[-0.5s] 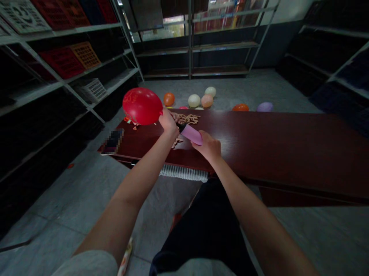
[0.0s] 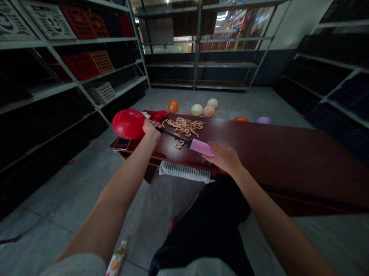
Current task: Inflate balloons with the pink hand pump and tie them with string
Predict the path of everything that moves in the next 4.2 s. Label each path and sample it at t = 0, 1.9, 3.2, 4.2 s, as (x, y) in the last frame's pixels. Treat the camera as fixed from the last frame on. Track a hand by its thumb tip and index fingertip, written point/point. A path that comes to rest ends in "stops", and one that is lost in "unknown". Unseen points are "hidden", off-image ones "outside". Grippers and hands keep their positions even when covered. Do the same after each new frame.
red printed balloon: (129, 124) (157, 120) (140, 115) (131, 120)
pink hand pump: (195, 144) (202, 141) (201, 142) (197, 146)
left hand: (152, 119)/(151, 123) (177, 118)/(180, 126) (164, 112)/(169, 120) (154, 117)/(157, 124)

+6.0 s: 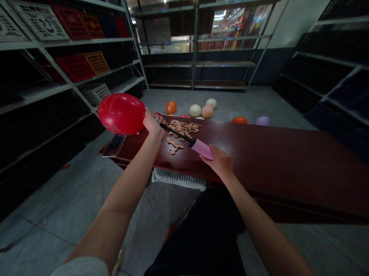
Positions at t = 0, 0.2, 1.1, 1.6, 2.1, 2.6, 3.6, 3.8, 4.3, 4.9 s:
red printed balloon: (122, 114) (131, 97) (101, 116) (130, 107) (147, 117) (105, 121) (148, 110) (139, 117) (102, 122) (151, 98)
pink hand pump: (198, 146) (200, 143) (190, 151) (198, 144) (195, 145) (189, 152) (194, 144) (193, 146) (187, 151) (200, 143)
left hand: (145, 105)/(152, 117) (165, 105)/(170, 117) (143, 118)/(144, 126) (159, 105)/(164, 117) (175, 120)/(177, 128) (142, 121)/(142, 128) (176, 119)/(178, 128) (168, 120)/(168, 128) (139, 119)/(139, 125) (176, 112)/(181, 125)
right hand: (202, 154)/(207, 146) (204, 153)/(209, 145) (197, 160)/(200, 152) (202, 153)/(208, 146) (199, 154)/(204, 147) (196, 159)/(199, 151) (199, 153)/(204, 146) (198, 155)/(202, 147) (195, 158)/(199, 150) (201, 152)/(207, 144)

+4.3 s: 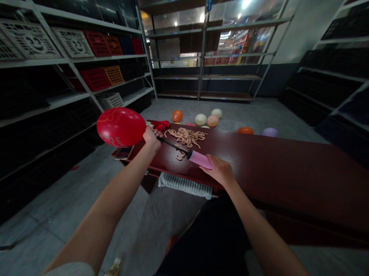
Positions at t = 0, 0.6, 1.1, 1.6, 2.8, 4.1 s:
red printed balloon: (121, 127) (164, 108) (149, 131) (122, 121) (147, 130) (156, 126)
pink hand pump: (195, 157) (207, 150) (198, 154) (198, 155) (199, 154) (203, 150)
left hand: (152, 125)/(152, 131) (186, 120)/(190, 133) (173, 129)/(173, 136) (152, 118)/(153, 127) (174, 130)/(174, 137) (183, 124)/(186, 134)
right hand: (202, 165)/(206, 157) (208, 159)/(214, 152) (203, 163)/(208, 155) (202, 164)/(207, 155) (203, 163)/(207, 155) (208, 159)/(212, 152)

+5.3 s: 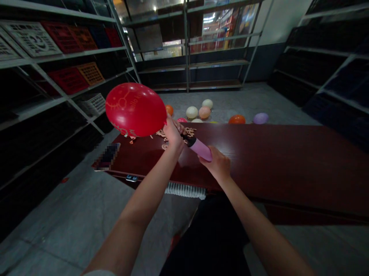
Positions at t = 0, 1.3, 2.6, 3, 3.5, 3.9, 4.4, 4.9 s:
red printed balloon: (136, 110) (107, 115) (69, 129) (105, 116) (130, 114) (106, 130) (72, 106) (140, 100)
pink hand pump: (198, 146) (192, 149) (182, 153) (191, 147) (191, 147) (184, 153) (189, 149) (195, 144)
left hand: (167, 110)/(173, 125) (143, 108)/(151, 124) (123, 119)/(124, 129) (143, 109)/(149, 122) (167, 121)/(169, 131) (147, 127)/(148, 135) (126, 103)/(134, 120) (172, 113)/(177, 127)
right hand: (201, 154)/(206, 148) (198, 156)/(203, 149) (195, 160)/(195, 152) (199, 157)/(201, 148) (197, 156)/(200, 148) (193, 161)/(195, 153) (196, 158)/(199, 149) (199, 155)/(203, 146)

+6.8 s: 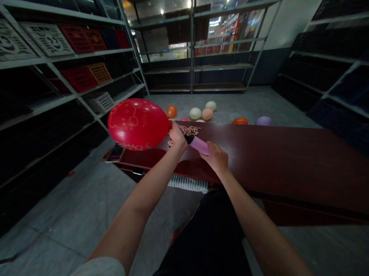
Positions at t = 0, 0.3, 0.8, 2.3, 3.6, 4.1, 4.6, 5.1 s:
red printed balloon: (139, 124) (124, 117) (101, 105) (90, 115) (122, 120) (94, 106) (150, 100) (137, 118)
pink hand pump: (196, 143) (191, 147) (194, 146) (189, 149) (190, 146) (193, 145) (201, 141) (193, 145)
left hand: (174, 120)/(178, 129) (160, 121)/(161, 129) (140, 104)/(146, 116) (138, 113)/(139, 123) (160, 121)/(162, 129) (139, 105)/(147, 118) (179, 111)/(183, 123) (171, 124)/(172, 131)
right hand: (202, 151)/(205, 145) (198, 155)/(201, 149) (200, 153)/(203, 147) (197, 155)/(199, 150) (198, 154)/(202, 150) (200, 153)/(203, 149) (205, 150)/(209, 145) (200, 153)/(203, 149)

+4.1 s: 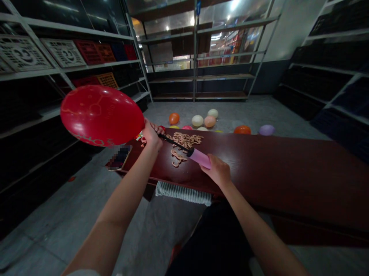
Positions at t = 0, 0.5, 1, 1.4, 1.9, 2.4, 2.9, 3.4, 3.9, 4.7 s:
red printed balloon: (102, 116) (155, 111) (142, 127) (108, 120) (124, 122) (145, 130) (97, 129) (125, 120) (143, 110) (91, 126)
pink hand pump: (196, 155) (204, 151) (195, 155) (193, 157) (200, 152) (197, 152) (191, 159) (200, 154) (198, 153) (191, 159)
left hand: (144, 115)/(151, 127) (182, 121)/(187, 133) (174, 133)/(175, 140) (149, 122)/(150, 131) (155, 112)/(163, 123) (175, 128)/(179, 138) (143, 126)/(146, 135) (160, 115)/(165, 129) (178, 128)/(180, 138) (141, 125)/(145, 133)

